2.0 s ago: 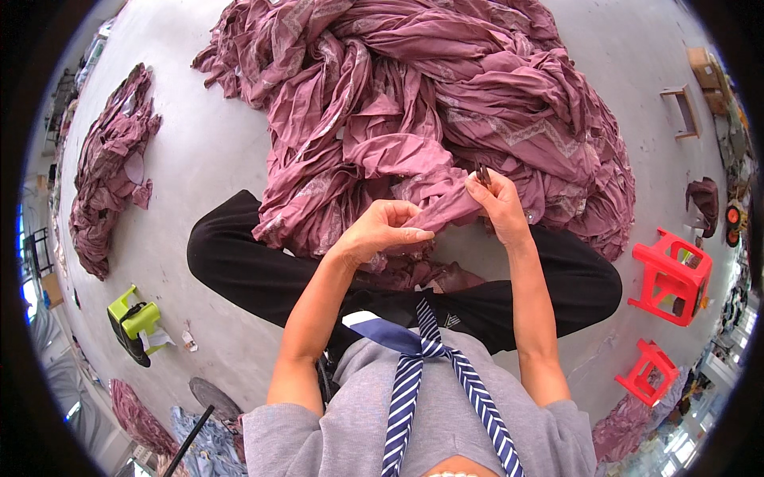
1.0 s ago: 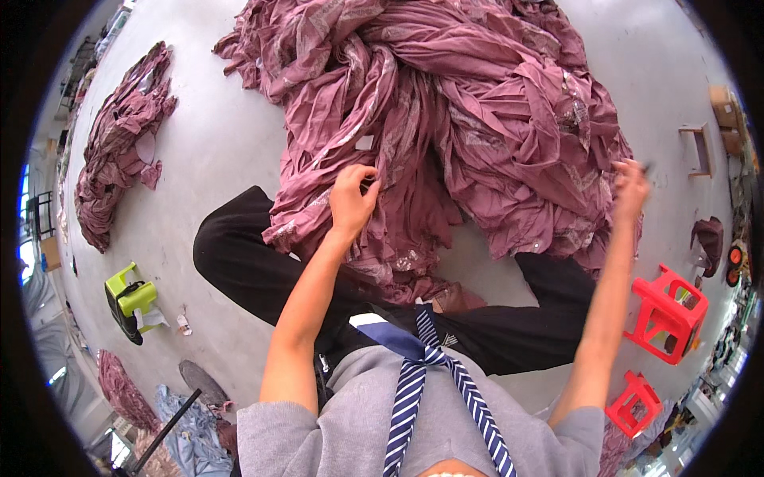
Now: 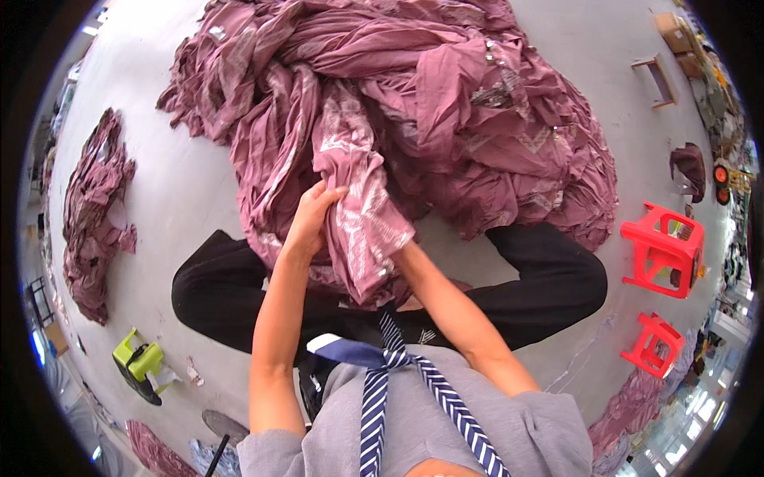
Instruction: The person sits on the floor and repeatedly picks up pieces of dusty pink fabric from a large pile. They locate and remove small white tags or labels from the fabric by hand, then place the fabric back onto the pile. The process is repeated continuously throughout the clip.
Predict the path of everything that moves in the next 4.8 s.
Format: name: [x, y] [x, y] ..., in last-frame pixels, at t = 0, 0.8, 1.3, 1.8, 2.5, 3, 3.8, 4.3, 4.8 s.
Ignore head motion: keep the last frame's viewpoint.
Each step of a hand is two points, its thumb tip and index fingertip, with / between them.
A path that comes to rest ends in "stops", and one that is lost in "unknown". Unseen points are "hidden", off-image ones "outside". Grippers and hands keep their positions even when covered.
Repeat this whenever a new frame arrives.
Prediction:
small thread snips: [392, 199] [373, 185] [353, 168] [343, 181] [400, 199] [402, 172] [406, 115] [354, 162] [326, 195]
dusty pink embroidered garment: [356, 191] [287, 179] [284, 187] [289, 191] [311, 195] [313, 190] [321, 177] [308, 188] [303, 194]
left hand: [344, 188]/[349, 180] [276, 208]/[297, 204] [272, 218]/[303, 207] [287, 233]/[314, 226] [292, 238]/[306, 228] [270, 228]/[290, 212] [293, 221]/[287, 213] [283, 210]/[289, 208] [302, 219]/[303, 207]
right hand: [364, 199]/[352, 196] [353, 144]/[348, 152] [336, 178]/[335, 180] [326, 196]/[330, 196] [384, 204]/[387, 207] [386, 180]/[391, 187] [386, 124]/[388, 128] [337, 163]/[336, 158] [303, 209]/[299, 187]

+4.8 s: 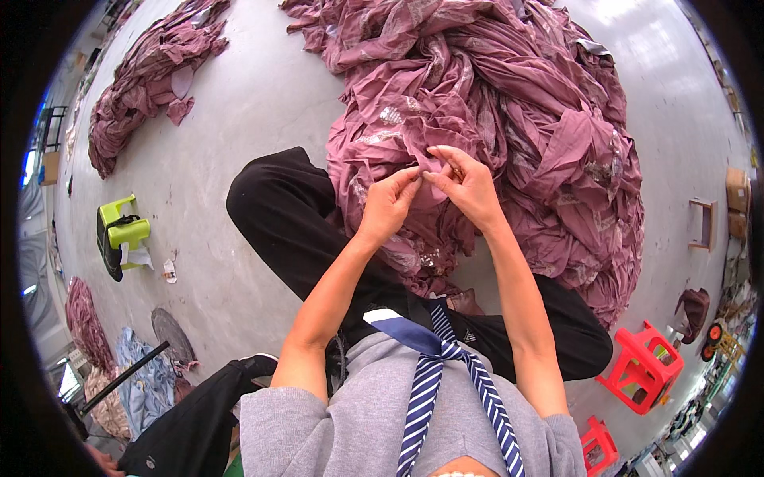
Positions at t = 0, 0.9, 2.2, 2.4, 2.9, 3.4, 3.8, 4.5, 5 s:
small thread snips: [456, 174] [468, 190] [487, 151] [475, 140] hidden hidden hidden hidden [518, 139]
dusty pink embroidered garment: [424, 161] [434, 162] [439, 154] [433, 146] [488, 185] [574, 165] stops
dusty pink embroidered garment: hidden hidden hidden hidden [411, 162] [411, 162] [412, 166] [488, 207] [449, 164]
left hand: [418, 181]/[421, 172] [418, 186]/[423, 172] [422, 185]/[407, 143] [397, 177]/[399, 147] [467, 243]/[477, 234] [403, 230]/[400, 181] [371, 196]/[369, 180] [435, 219]/[420, 161] [414, 224]/[418, 206]
right hand: [430, 174]/[433, 153] [450, 184]/[457, 182] [466, 148]/[472, 152] [455, 139]/[470, 137] [491, 221]/[490, 201] [588, 196]/[584, 209] [481, 219]/[472, 228] [544, 203]/[527, 188] [522, 116]/[514, 111]

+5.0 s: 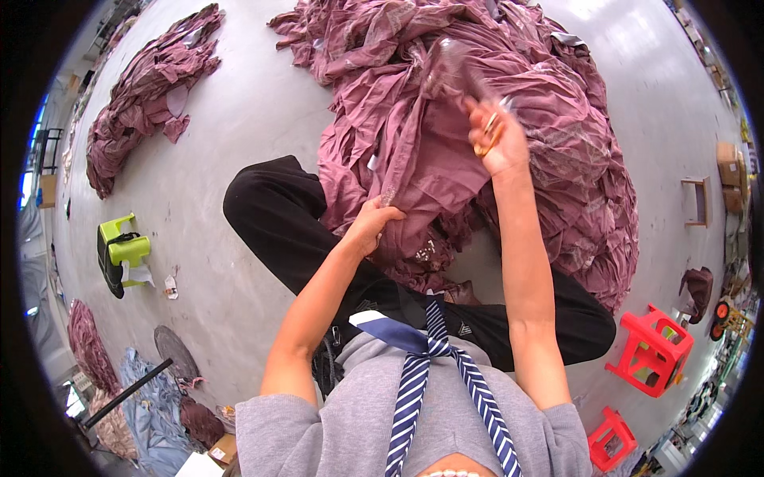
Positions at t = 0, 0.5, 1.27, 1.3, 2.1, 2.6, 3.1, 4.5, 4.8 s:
small thread snips: [492, 125] [450, 201] [423, 174] [427, 173] [528, 142] [451, 171] [527, 156] [521, 168] [467, 192]
dusty pink embroidered garment: [430, 155] [417, 163] [418, 160] [420, 159] [437, 165] [423, 157] [442, 168] [452, 168] [450, 144]
left hand: [403, 217]/[406, 201] [385, 216]/[386, 206] [399, 161]/[399, 152] [398, 152]/[398, 141] [391, 175]/[395, 172] [401, 171]/[408, 168] [379, 172]/[390, 175] [405, 164]/[390, 169] [424, 166]/[410, 172]
right hand: [492, 103]/[485, 100] [434, 191]/[428, 202] [409, 179]/[413, 176] [413, 173]/[415, 174] [510, 142]/[514, 145] [432, 173]/[434, 171] [508, 153]/[508, 153] [513, 164]/[518, 163] [446, 183]/[454, 164]

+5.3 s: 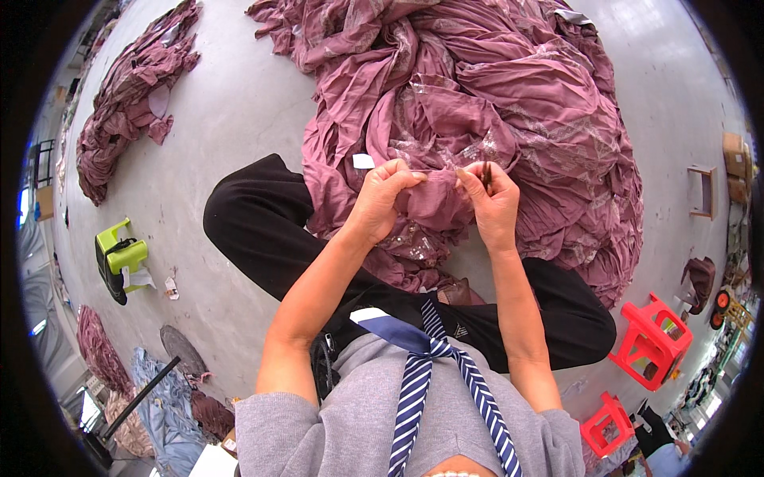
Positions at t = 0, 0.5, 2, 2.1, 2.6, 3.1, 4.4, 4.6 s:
small thread snips: [487, 179] [464, 193] [475, 204] [482, 200] [493, 200] [475, 209] [464, 213] [463, 213]
dusty pink embroidered garment: [439, 161] [439, 160] [436, 160] [438, 160] [439, 166] [439, 164] [431, 146] [423, 165]
left hand: [418, 175]/[406, 181] [421, 179]/[407, 186] [430, 182]/[423, 188] [432, 190]/[426, 194] [432, 198]/[439, 193] [425, 194]/[439, 187] [424, 137]/[429, 112] [415, 216]/[415, 215]
right hand: [461, 173]/[463, 177] [459, 197]/[473, 187] [462, 212]/[472, 195] [457, 200]/[457, 174] [458, 197]/[465, 203] [469, 213]/[482, 203] [458, 177]/[463, 172] [445, 211]/[447, 206]

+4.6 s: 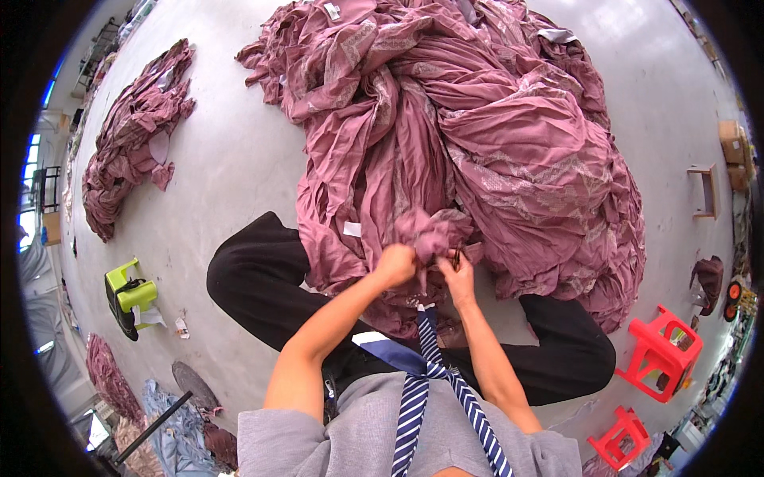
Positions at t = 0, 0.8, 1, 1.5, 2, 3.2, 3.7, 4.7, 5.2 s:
small thread snips: [456, 259] [606, 204] [638, 191] hidden hidden [478, 217] hidden hidden [323, 324]
dusty pink embroidered garment: [418, 209] [587, 140] [512, 108] stops
dusty pink embroidered garment: hidden [415, 199] [415, 199] [412, 187] [394, 228] [302, 231] [338, 256] [359, 202] [371, 226]
left hand: [409, 263]/[410, 261] [368, 236]/[370, 228] [370, 241]/[370, 232] [408, 220]/[398, 205] [327, 278]/[326, 278] [199, 222]/[197, 233] [242, 224]/[239, 223] [264, 255]/[281, 225] [305, 234]/[294, 206]
right hand: [438, 258]/[440, 252] [691, 158]/[699, 156] [630, 183]/[647, 185] [444, 249]/[457, 247] [387, 347]/[394, 337] [460, 213]/[446, 206] [468, 263]/[463, 259] [427, 195]/[421, 200] [324, 327]/[328, 312]

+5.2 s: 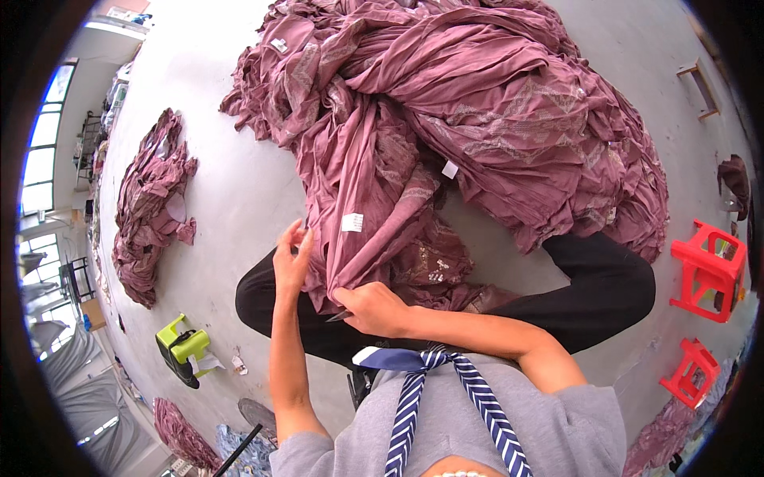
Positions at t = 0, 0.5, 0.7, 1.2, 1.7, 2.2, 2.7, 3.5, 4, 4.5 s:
small thread snips: [343, 315] [393, 237] [401, 258] [425, 315] [343, 234] [405, 205] hidden hidden [487, 243] hidden
dusty pink embroidered garment: [358, 215] [337, 229] [337, 218] [351, 231] [354, 222] [338, 204] [324, 255] [350, 228] [379, 237] [369, 242]
left hand: [313, 243]/[298, 222] [280, 265]/[290, 242] [275, 259]/[285, 232] [244, 238]/[248, 225] [406, 278]/[377, 248] [277, 228]/[289, 211] [215, 268]/[226, 252] [314, 256]/[303, 238] [370, 274]/[363, 253] [425, 302]/[422, 295]
right hand: [345, 317]/[344, 302] [388, 249]/[392, 221] [406, 215]/[400, 205] [419, 342]/[421, 342] [318, 272]/[320, 271] [398, 214]/[398, 199] [386, 326]/[384, 321] [447, 250]/[448, 251] [491, 246]/[491, 247] [413, 263]/[417, 249]

